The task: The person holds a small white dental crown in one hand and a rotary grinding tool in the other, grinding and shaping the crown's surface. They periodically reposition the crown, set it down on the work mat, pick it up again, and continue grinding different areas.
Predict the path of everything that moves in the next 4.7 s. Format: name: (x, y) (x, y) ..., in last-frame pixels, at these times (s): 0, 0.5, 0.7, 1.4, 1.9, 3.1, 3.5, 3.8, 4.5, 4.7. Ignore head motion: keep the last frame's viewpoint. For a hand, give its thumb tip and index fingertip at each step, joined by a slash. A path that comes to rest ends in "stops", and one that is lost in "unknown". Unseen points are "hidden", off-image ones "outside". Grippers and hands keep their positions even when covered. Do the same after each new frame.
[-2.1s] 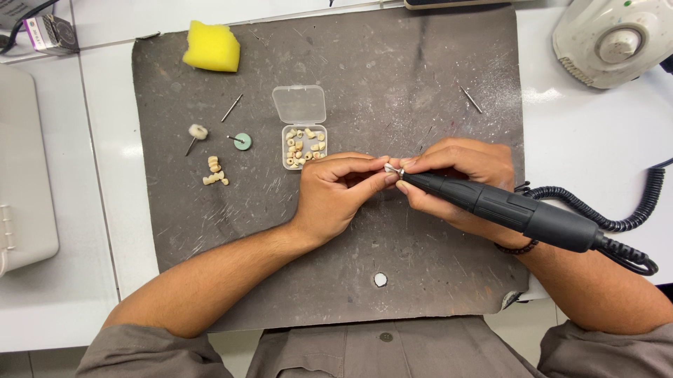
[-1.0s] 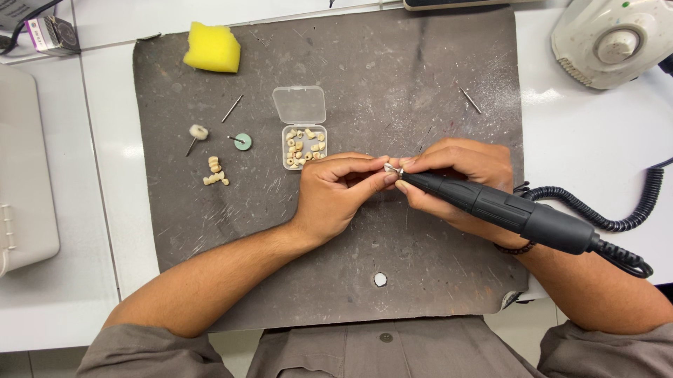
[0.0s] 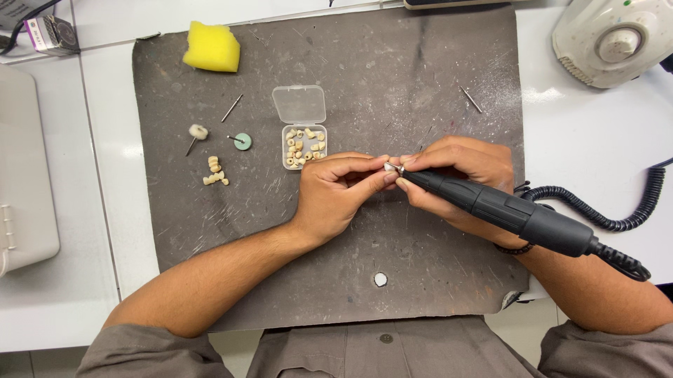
black rotary grinding handpiece: (497, 207) (496, 209) (498, 209) (496, 210) (497, 210) (497, 212) (511, 214) (514, 212) (502, 217) (501, 217)

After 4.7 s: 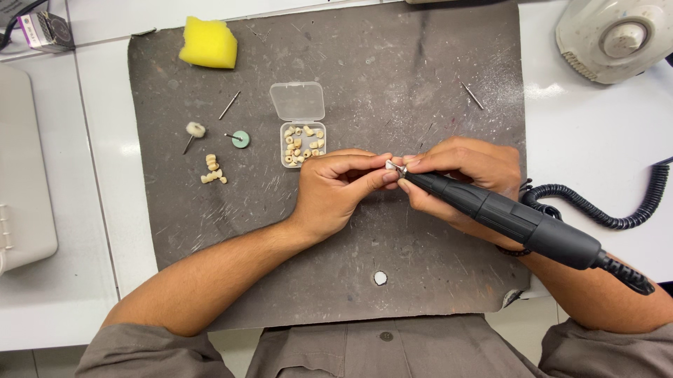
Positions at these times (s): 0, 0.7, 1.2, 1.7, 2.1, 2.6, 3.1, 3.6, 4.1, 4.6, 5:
black rotary grinding handpiece: (503, 214) (500, 217) (498, 217) (516, 210) (522, 207) (516, 209) (511, 209) (516, 206) (512, 209) (506, 211) (503, 227)
left hand: (387, 175)/(393, 160) (385, 174)/(392, 160) (385, 174)/(391, 161) (389, 175)/(399, 160) (384, 167)/(402, 152) (385, 161)/(403, 144) (383, 160)/(398, 143) (388, 165)/(403, 147) (386, 166)/(398, 148) (386, 175)/(392, 156) (385, 175)/(386, 157)
right hand: (405, 182)/(413, 162) (403, 184)/(411, 164) (403, 183)/(410, 163) (413, 178)/(424, 158) (418, 176)/(432, 156) (415, 177)/(428, 158) (415, 174)/(428, 155) (418, 169)/(433, 151) (417, 169)/(432, 152) (412, 178)/(423, 157) (406, 189)/(420, 169)

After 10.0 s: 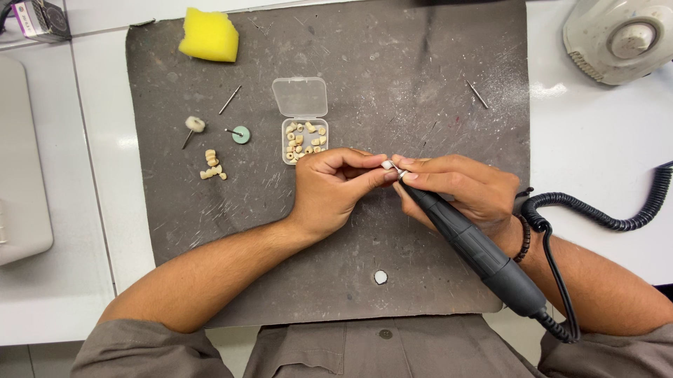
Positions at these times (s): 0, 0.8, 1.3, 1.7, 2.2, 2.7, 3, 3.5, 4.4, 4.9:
black rotary grinding handpiece: (473, 243) (476, 241) (476, 241) (477, 241) (478, 241) (495, 239) (482, 249) (461, 251) stops
right hand: (399, 189)/(409, 171) (398, 190)/(405, 171) (398, 189)/(405, 170) (397, 192)/(404, 173) (399, 194)/(406, 174) (417, 182)/(432, 164) (407, 191)/(424, 173) (400, 194)/(409, 178) stops

